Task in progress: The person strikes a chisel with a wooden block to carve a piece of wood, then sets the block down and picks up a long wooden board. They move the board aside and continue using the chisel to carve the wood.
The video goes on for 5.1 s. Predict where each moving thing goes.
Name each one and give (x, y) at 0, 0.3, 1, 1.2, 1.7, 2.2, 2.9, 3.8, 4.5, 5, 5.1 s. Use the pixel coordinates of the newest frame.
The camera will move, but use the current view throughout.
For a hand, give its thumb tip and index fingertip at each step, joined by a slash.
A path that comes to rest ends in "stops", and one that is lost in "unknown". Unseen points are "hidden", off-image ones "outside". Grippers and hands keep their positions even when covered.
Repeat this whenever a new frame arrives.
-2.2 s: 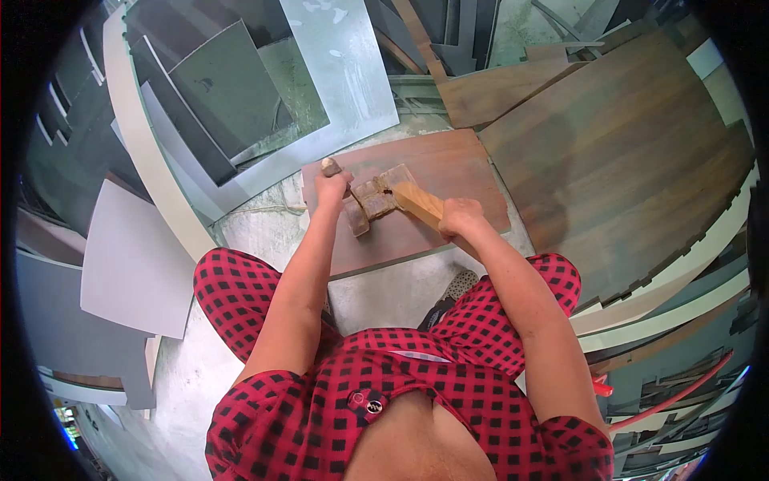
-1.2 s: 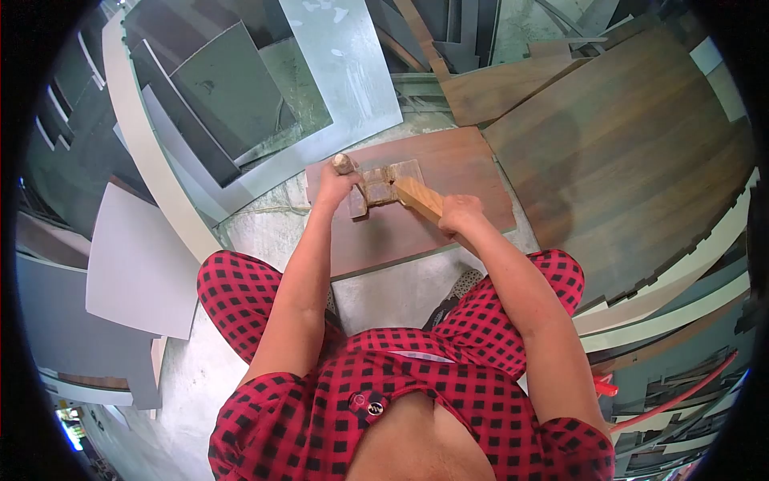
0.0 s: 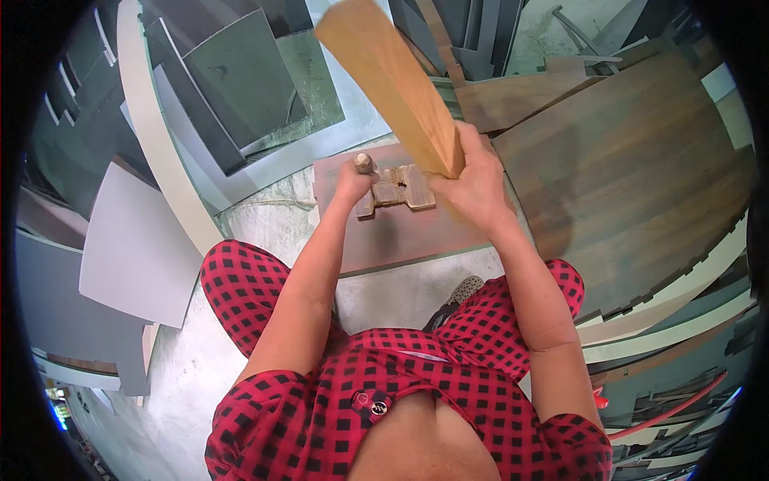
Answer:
long light wooden block: (421, 120) (406, 190) (407, 173) (419, 113) (414, 127) (409, 166) (424, 127) (467, 209) (454, 220) stops
right hand: (431, 171)/(448, 130) (428, 217)/(431, 185) (424, 208)/(435, 179) (419, 177)/(442, 141) (418, 177)/(437, 144) (423, 203)/(436, 175) (418, 182)/(438, 144) (460, 220)/(472, 214) (421, 220)/(430, 211) (382, 216)/(397, 205) (378, 209)/(393, 199)

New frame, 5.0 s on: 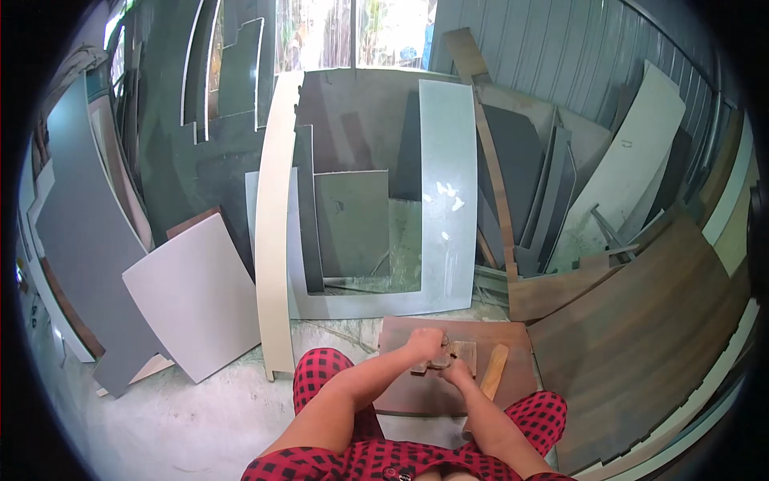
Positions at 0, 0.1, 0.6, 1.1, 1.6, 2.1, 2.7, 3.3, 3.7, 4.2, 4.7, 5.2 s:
wooden-handled chisel: (440, 342) (441, 339) (449, 335) (452, 332) (444, 337) (440, 346) (428, 346) (432, 345) (430, 344) (424, 336) (416, 334) (409, 335)
long light wooden block: (489, 385) (489, 385) (489, 385) (489, 385) (489, 385) (489, 385) (485, 390) (484, 391) (480, 388) (465, 369) (466, 385) (465, 380)
left hand: (445, 349)/(441, 336) (445, 347)/(442, 332) (452, 341)/(449, 324) (449, 332)/(443, 315) (451, 350)/(437, 334) (447, 356)/(439, 344) (440, 357)/(425, 347) (442, 354)/(430, 345) (437, 353)/(427, 343) (435, 343)/(427, 338) (425, 338)/(419, 334) (415, 337)/(409, 335)
right hand: (438, 373)/(449, 368) (437, 367)/(448, 363) (450, 338)/(457, 330) (461, 322)/(450, 328) (467, 315)/(451, 314) (444, 324)/(443, 316) (470, 374)/(489, 362) (471, 393)/(481, 389) (480, 396)/(482, 386) (457, 380)/(471, 366) (463, 402)/(475, 385) (462, 396)/(474, 382)

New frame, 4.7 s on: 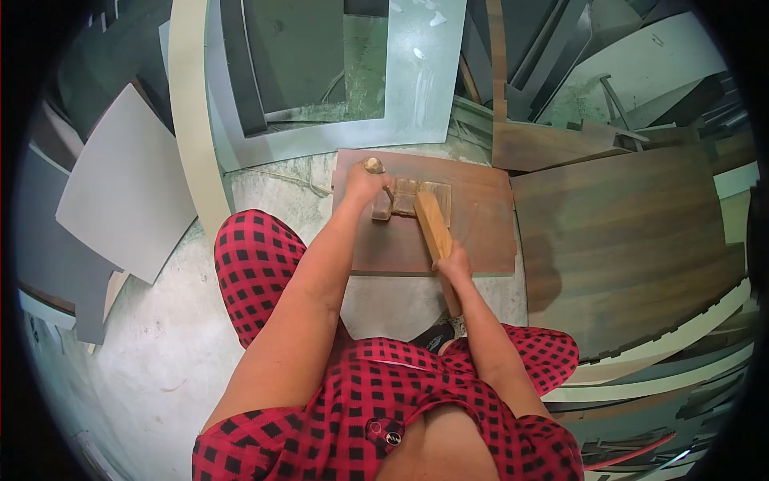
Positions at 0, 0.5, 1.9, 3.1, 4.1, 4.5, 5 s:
wooden-handled chisel: (376, 174) (368, 175) (405, 179) (411, 184) (432, 252) (419, 195) (397, 181)
long light wooden block: (440, 244) (439, 238) (445, 214) (459, 246) (463, 249) stops
notched dark wood workpiece: (407, 200) (407, 200) (407, 200) (407, 200) (411, 209) (416, 217) (416, 217)
left hand: (388, 179)/(380, 173) (376, 178)/(368, 175) (415, 191)/(407, 178) (416, 189)/(406, 176) (439, 269)/(443, 260) (426, 207)/(421, 187) (409, 188)/(400, 173)
right hand: (436, 265)/(450, 244) (435, 258)/(449, 240) (453, 241)/(464, 212) (465, 268)/(475, 246) stops

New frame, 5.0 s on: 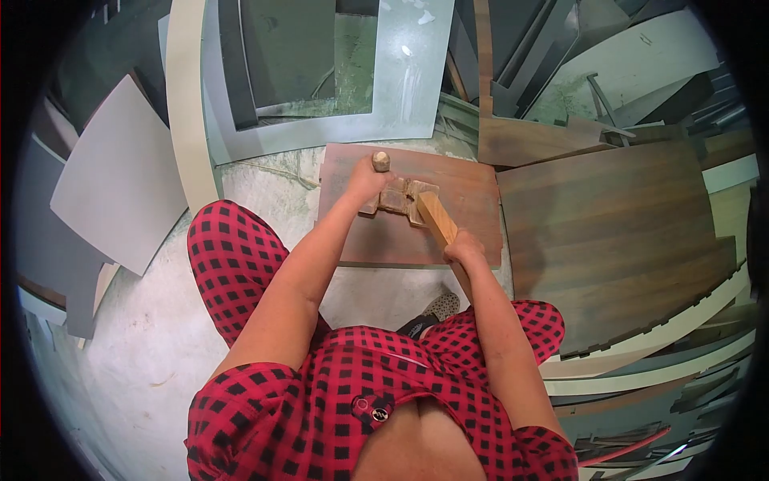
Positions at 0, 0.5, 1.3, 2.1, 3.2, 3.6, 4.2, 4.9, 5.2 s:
wooden-handled chisel: (381, 170) (387, 171) (396, 174) (394, 173) (389, 174) (388, 173) (388, 177) (409, 169) (410, 166)
long light wooden block: (447, 237) (446, 232) (455, 174) (452, 175) (430, 211) (429, 212) (429, 209) (442, 197) (444, 202)
left hand: (392, 176)/(384, 162) (397, 181)/(389, 164) (404, 184)/(399, 168) (402, 184)/(397, 169) (401, 183)/(395, 170) (398, 182)/(395, 169) (404, 187)/(398, 176) (438, 164)/(428, 165) (441, 165)/(434, 164)
right hand: (449, 260)/(458, 240) (451, 255)/(460, 237) (434, 208)/(459, 182) (433, 210)/(457, 179) (432, 237)/(448, 211) (429, 239)/(443, 214) (430, 235)/(439, 207) (439, 224)/(449, 188) (433, 235)/(454, 188)

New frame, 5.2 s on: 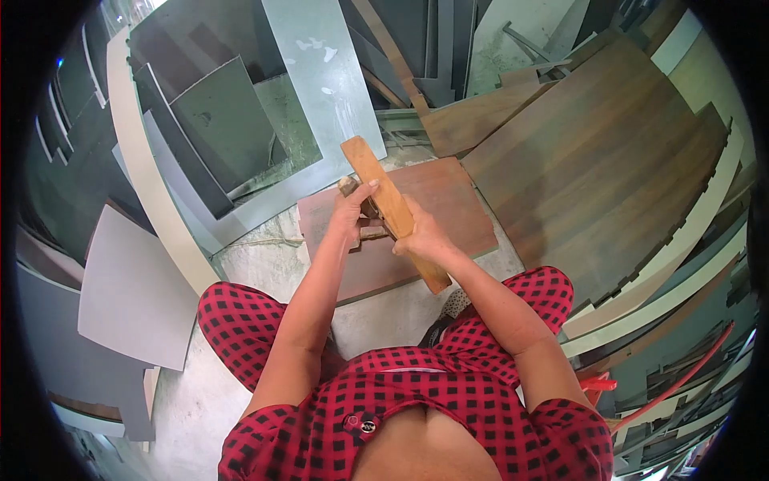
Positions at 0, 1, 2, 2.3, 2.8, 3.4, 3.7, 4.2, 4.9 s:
long light wooden block: (395, 214) (382, 203) (402, 206) (392, 209) (398, 191) (388, 206) (380, 206) (373, 206) (381, 219)
left hand: (376, 183)/(375, 184) (368, 173)/(360, 175) (361, 206)/(353, 201) (363, 208)/(354, 203) (364, 210)/(358, 205) (368, 214)/(363, 207) stops
right hand: (397, 247)/(401, 196) (399, 255)/(400, 216) (404, 255)/(412, 224) (399, 260)/(407, 229) (398, 253)/(410, 218) (400, 257)/(408, 228) (393, 262)/(404, 231) (393, 262)/(403, 233) (406, 262)/(414, 237)

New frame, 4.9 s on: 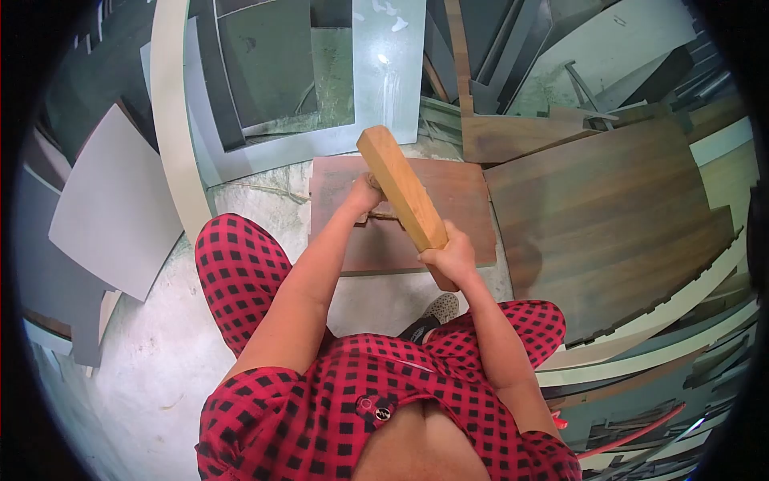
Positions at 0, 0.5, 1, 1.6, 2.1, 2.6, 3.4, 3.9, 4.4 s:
long light wooden block: (411, 204) (413, 210) (411, 210) (407, 203) (426, 204) (447, 202) (417, 210) (415, 206) (423, 196)
left hand: (391, 190)/(392, 184) (386, 194)/(388, 182) (387, 195)/(386, 185) (389, 190)/(389, 180) (378, 195)/(379, 185) (376, 190)/(371, 183) (389, 192)/(384, 183) stops
right hand: (423, 254)/(437, 232) (427, 255)/(438, 232) (425, 257)/(441, 237) (420, 257)/(434, 233) (426, 249)/(436, 232) (437, 238)/(447, 224) (428, 253)/(445, 236) stops

